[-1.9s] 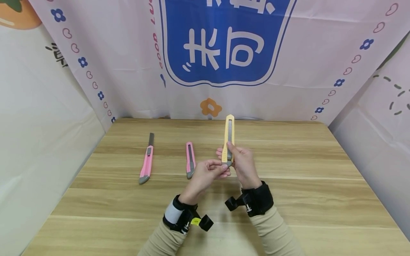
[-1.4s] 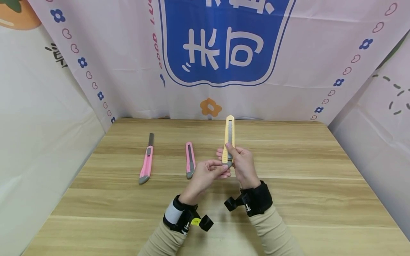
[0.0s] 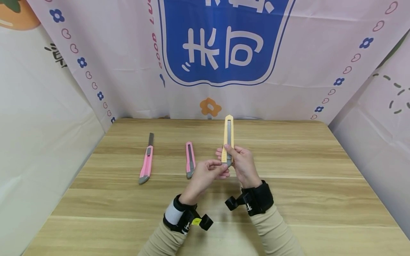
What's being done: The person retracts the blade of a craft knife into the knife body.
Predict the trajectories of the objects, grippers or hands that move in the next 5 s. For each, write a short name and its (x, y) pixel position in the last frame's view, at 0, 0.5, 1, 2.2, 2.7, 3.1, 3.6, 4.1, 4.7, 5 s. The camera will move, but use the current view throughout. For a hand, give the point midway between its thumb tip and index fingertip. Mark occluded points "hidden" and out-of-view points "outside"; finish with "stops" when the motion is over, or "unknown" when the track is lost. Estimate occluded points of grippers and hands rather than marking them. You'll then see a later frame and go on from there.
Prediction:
yellow craft knife: (228, 142) (232, 140) (226, 144) (211, 140) (182, 140) (167, 151) (163, 159) stops
left hand: (221, 165) (219, 158) (220, 159) (207, 155) (183, 152) (170, 164) (165, 171) (165, 173) (166, 173) (154, 167)

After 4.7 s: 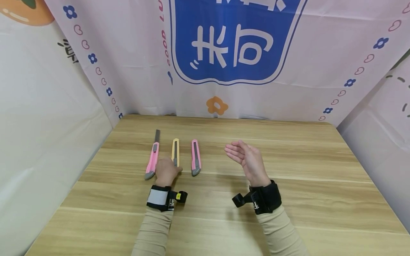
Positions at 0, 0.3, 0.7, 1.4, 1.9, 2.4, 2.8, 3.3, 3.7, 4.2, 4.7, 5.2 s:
large pink craft knife: (154, 159) (154, 159) (154, 159) (155, 157) (161, 151) (179, 145) (195, 144) (220, 149) (227, 152) (234, 156) stops
left hand: (172, 170) (160, 164) (148, 168) (149, 170) (156, 162) (174, 156) (188, 154) (210, 160) (217, 163) (225, 167) (224, 171) (226, 176)

